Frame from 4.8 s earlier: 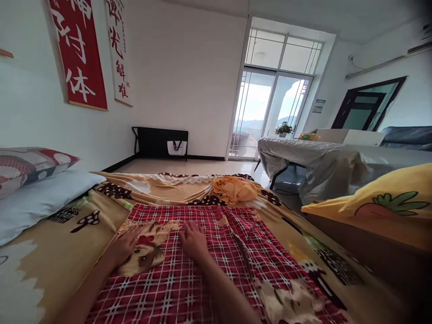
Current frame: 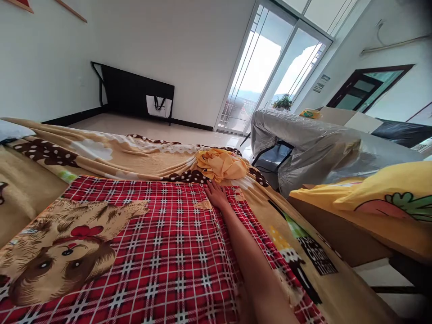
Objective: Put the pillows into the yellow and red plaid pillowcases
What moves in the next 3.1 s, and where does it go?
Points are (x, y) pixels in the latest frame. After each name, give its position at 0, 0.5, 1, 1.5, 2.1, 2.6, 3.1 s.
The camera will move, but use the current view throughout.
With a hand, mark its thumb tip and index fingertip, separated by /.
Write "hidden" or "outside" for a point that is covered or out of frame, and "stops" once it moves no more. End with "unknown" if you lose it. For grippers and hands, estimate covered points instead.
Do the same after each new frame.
right hand: (206, 188)/(207, 181) (216, 191)/(213, 185) (226, 200)/(226, 190) (192, 219)/(192, 206) (195, 217)/(193, 205) (194, 215)/(192, 204) (192, 215)/(191, 204)

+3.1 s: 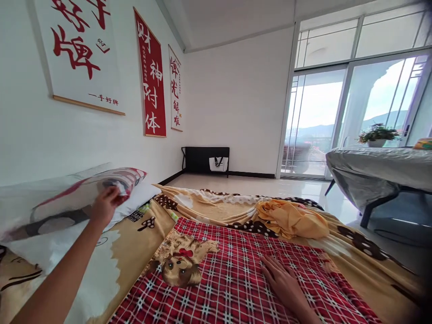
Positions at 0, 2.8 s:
white pillow with red and gray pattern: (84, 200) (345, 215)
right hand: (261, 268)/(258, 257) (319, 264)/(305, 252)

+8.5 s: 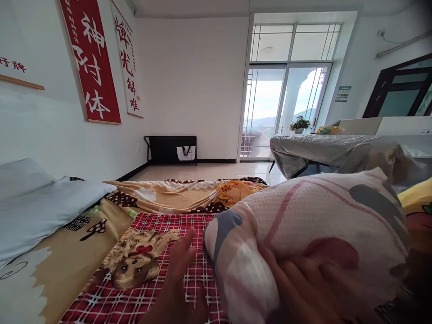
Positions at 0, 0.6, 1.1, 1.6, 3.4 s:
white pillow with red and gray pattern: (307, 243) (267, 242) (263, 243) (248, 245) (232, 242)
left hand: (204, 282)/(194, 251) (192, 263)/(198, 231) (202, 269)/(207, 252) (195, 262)/(204, 256) (183, 258)/(192, 249)
right hand: (270, 277)/(253, 245) (224, 251)/(210, 236) (216, 270)/(200, 244) (241, 274)/(227, 258) (225, 236)/(224, 234)

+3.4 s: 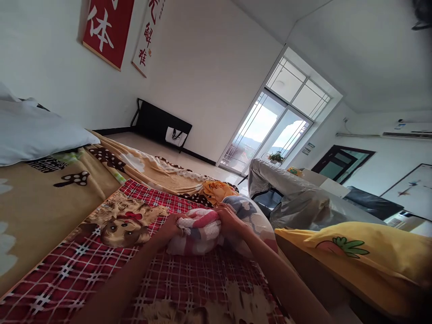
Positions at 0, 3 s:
white pillow with red and gray pattern: (226, 229) (273, 266)
left hand: (183, 232)/(191, 227) (212, 242)/(207, 242)
right hand: (216, 223)/(216, 222) (262, 244)/(253, 232)

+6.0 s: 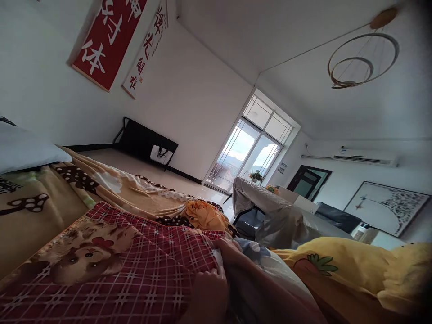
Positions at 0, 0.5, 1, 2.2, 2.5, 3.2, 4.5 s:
red plaid pillowcase with puppy print: (132, 274) (127, 273) (118, 278) (118, 285) (112, 281) (104, 277) hidden
white pillow with red and gray pattern: hidden hidden (230, 266) (221, 274) (219, 276) (211, 280) (219, 277)
left hand: (225, 288)/(219, 272) (225, 286)/(220, 270) (206, 261)/(204, 257) (214, 264)/(217, 264) (201, 273)/(201, 273) (187, 259)/(189, 244) unknown

